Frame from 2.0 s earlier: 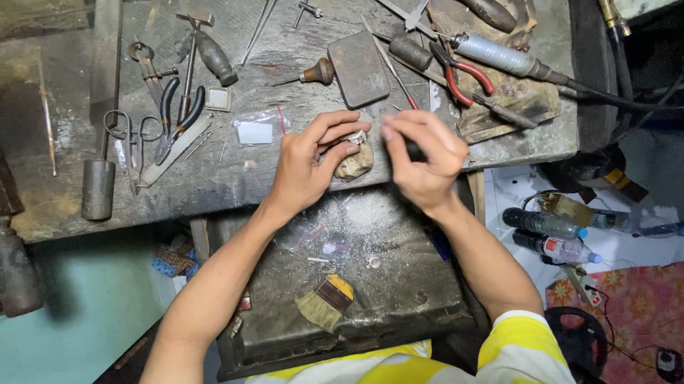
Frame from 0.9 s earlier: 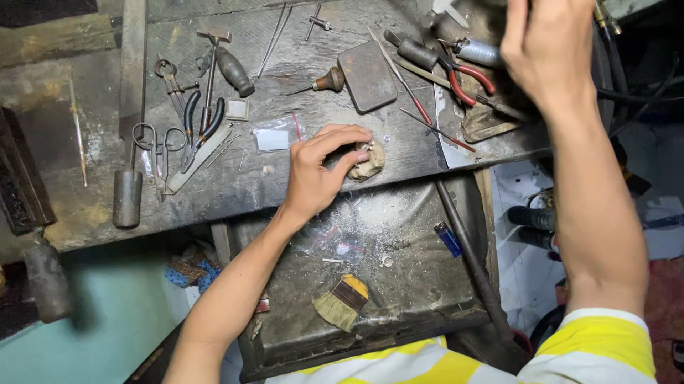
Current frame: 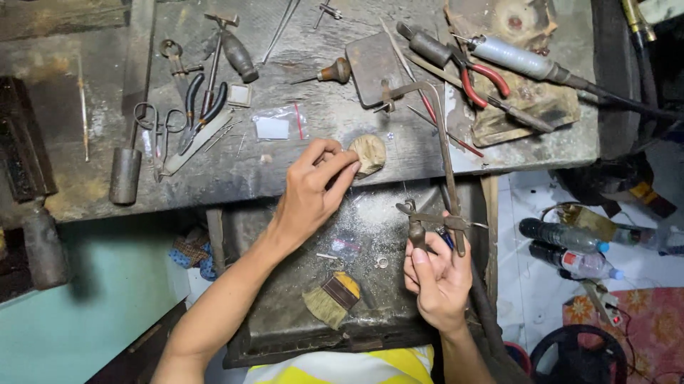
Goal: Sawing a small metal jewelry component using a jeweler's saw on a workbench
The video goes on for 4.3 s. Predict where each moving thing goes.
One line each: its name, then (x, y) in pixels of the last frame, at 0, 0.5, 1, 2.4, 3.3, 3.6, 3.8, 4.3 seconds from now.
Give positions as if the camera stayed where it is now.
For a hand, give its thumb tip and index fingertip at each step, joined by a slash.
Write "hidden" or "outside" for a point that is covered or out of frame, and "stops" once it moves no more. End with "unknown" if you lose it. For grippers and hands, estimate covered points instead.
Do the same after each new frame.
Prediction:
jeweler's saw: (447, 176) (451, 180) (367, 183) (344, 174) (346, 173) (352, 171) (354, 172) (383, 187)
left hand: (354, 164)/(356, 155) (345, 167)/(340, 150) (345, 163)/(344, 155) (335, 155)/(329, 170) (340, 156)/(335, 166) (343, 157)/(340, 162) (343, 159)/(341, 160) (343, 160)/(344, 156)
right hand: (417, 254)/(450, 213) (422, 257)/(440, 234) (390, 236)/(388, 211) (372, 223)/(369, 201) (375, 223)/(370, 201) (376, 224)/(372, 202) (376, 225)/(373, 202) (389, 246)/(396, 231)

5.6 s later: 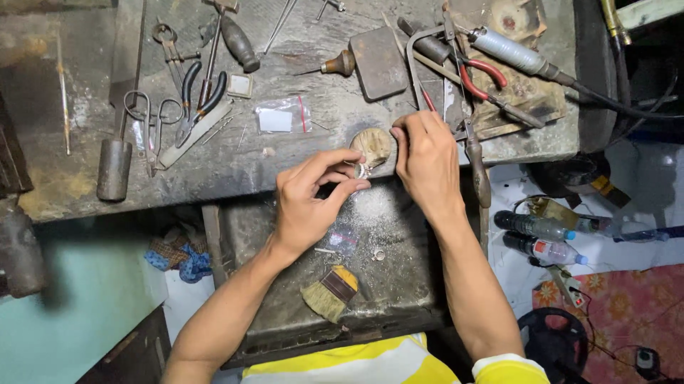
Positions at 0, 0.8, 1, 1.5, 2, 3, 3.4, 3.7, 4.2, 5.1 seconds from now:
silver ring: (362, 171) (361, 177) (364, 180) (366, 181) (317, 121) (347, 163) (354, 173) (352, 174) (354, 162) (382, 163)
tiny metal jewelry setting: hidden hidden hidden (371, 170) (367, 164) (358, 152) (357, 162) (354, 162) (362, 155) (392, 150)
left hand: (365, 177)/(358, 153) (366, 181)/(363, 165) (369, 184)/(368, 172) (369, 185)/(370, 170) (322, 132)/(318, 113) (351, 173)/(347, 152) (359, 181)/(351, 153) (357, 182)/(348, 152) (353, 170)/(351, 150) (379, 166)/(383, 148)
right hand: (395, 128)/(397, 129) (373, 180)/(372, 173) (377, 182)/(373, 176) (381, 172)/(375, 174) (341, 170)/(346, 147) (366, 152)/(366, 148) (365, 161)/(371, 154) (361, 166)/(367, 155) (372, 158)/(375, 154) (405, 144)/(410, 137)

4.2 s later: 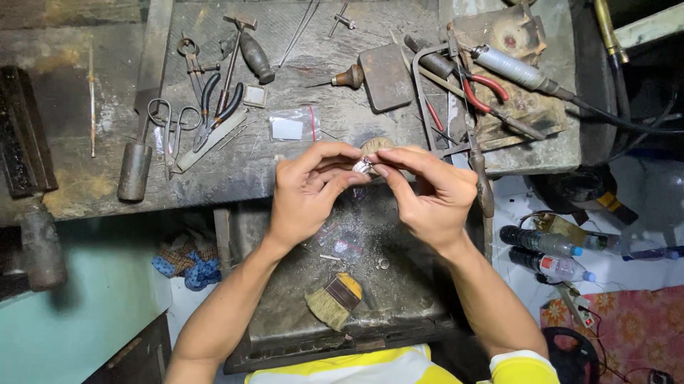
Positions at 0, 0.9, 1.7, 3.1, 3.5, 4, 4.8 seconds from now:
silver ring: (362, 166) (389, 164) (392, 169) (402, 193) (402, 193) (401, 192) (395, 189)
tiny metal jewelry setting: (370, 159) (398, 153) (400, 160) (411, 189) (410, 189) (409, 188) (404, 185)
left hand: (361, 174)/(360, 155) (386, 167)/(390, 151) (391, 176)/(394, 163) (398, 194)/(404, 184) (396, 193)/(404, 186) (395, 193)/(404, 183) (390, 186)/(396, 179)
right hand: (379, 163)/(382, 158) (411, 148)/(416, 141) (401, 156)/(414, 152) (408, 184)/(425, 177) (407, 182)/(423, 177) (407, 183)/(422, 176) (402, 181)/(416, 170)

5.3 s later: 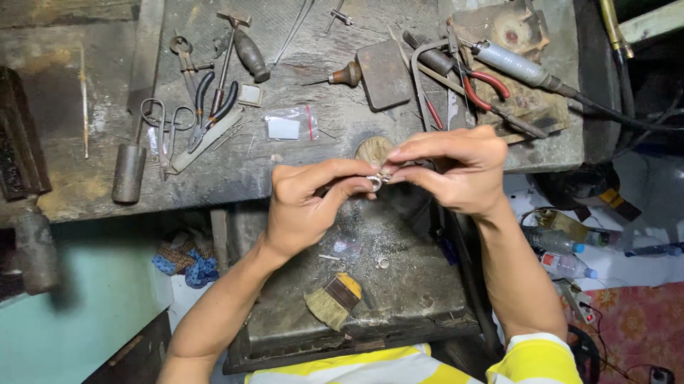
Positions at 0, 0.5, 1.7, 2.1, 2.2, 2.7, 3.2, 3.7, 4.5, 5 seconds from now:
jeweler's saw: (426, 114) (426, 114) (484, 160) (352, 167) (350, 168) (349, 165) (351, 170) (376, 190) (371, 164) (378, 189)
silver ring: (374, 182) (310, 143) (362, 155) stops
tiny metal jewelry setting: (385, 176) (321, 123) hidden hidden hidden hidden hidden hidden hidden hidden
left hand: (371, 178)/(378, 173) (308, 153)/(309, 147) (358, 163)/(362, 155) (361, 162)/(360, 152) (359, 161)/(361, 153) (357, 159)/(360, 154) (356, 161)/(359, 151) (354, 160)/(357, 159) stops
right hand: (388, 173)/(395, 161) (331, 129)/(320, 119) (454, 227)/(460, 199) (389, 218)/(394, 195) (390, 216)/(389, 191) (382, 213)/(378, 186) (381, 223)/(381, 198) (384, 241)/(387, 217) (385, 226)/(383, 199) (389, 239)/(387, 212)

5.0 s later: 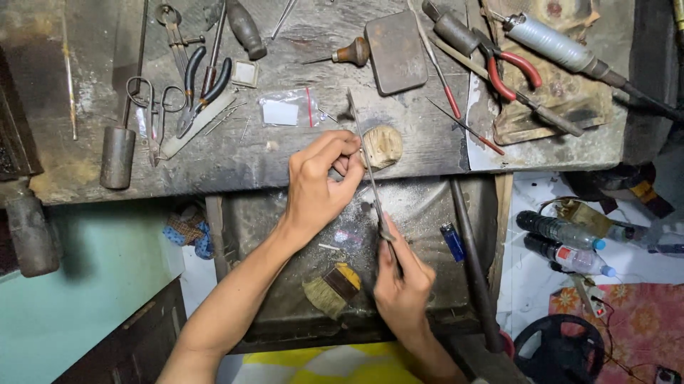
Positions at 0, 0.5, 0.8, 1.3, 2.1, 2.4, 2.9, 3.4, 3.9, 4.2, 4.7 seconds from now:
jeweler's saw: (375, 192) (375, 169) (367, 165) (371, 183) (369, 174) (361, 172) (359, 171) (360, 170) (359, 169) (396, 165) (397, 195)
left hand: (354, 155)/(357, 155) (352, 157)/(356, 155) (351, 155)/(355, 157) (353, 154)/(356, 155) (352, 151)/(356, 140) (355, 148)/(354, 157) (354, 148)/(353, 161) (354, 147)/(354, 160) (356, 146)/(353, 160) (358, 145)/(360, 153) (357, 148)/(355, 151)
right hand: (387, 242)/(386, 214) (384, 232)/(387, 208) (378, 223)/(380, 197) (383, 239)/(385, 218) (393, 230)/(393, 203) (390, 224)/(387, 198) (387, 223)/(384, 198) (387, 223)/(385, 198) (386, 222)/(384, 196) (386, 226)/(383, 202) (393, 250)/(385, 246)

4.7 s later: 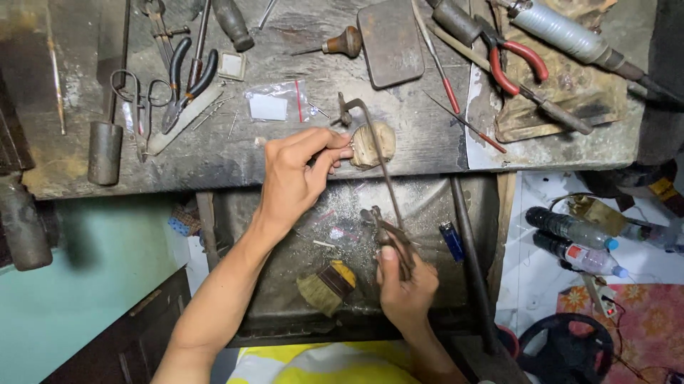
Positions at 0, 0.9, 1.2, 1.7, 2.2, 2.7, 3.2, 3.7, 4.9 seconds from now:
jeweler's saw: (391, 194) (357, 169) (354, 166) (371, 161) (367, 151) (376, 182) (371, 150) (375, 181) (353, 155)
right hand: (386, 251)/(378, 246) (379, 230)/(379, 206) (377, 227)/(376, 200) (372, 222)/(362, 221) (372, 224)/(374, 205) (373, 242)/(372, 228) (370, 222)/(360, 221) (373, 233)/(366, 228) (371, 214)/(369, 185)

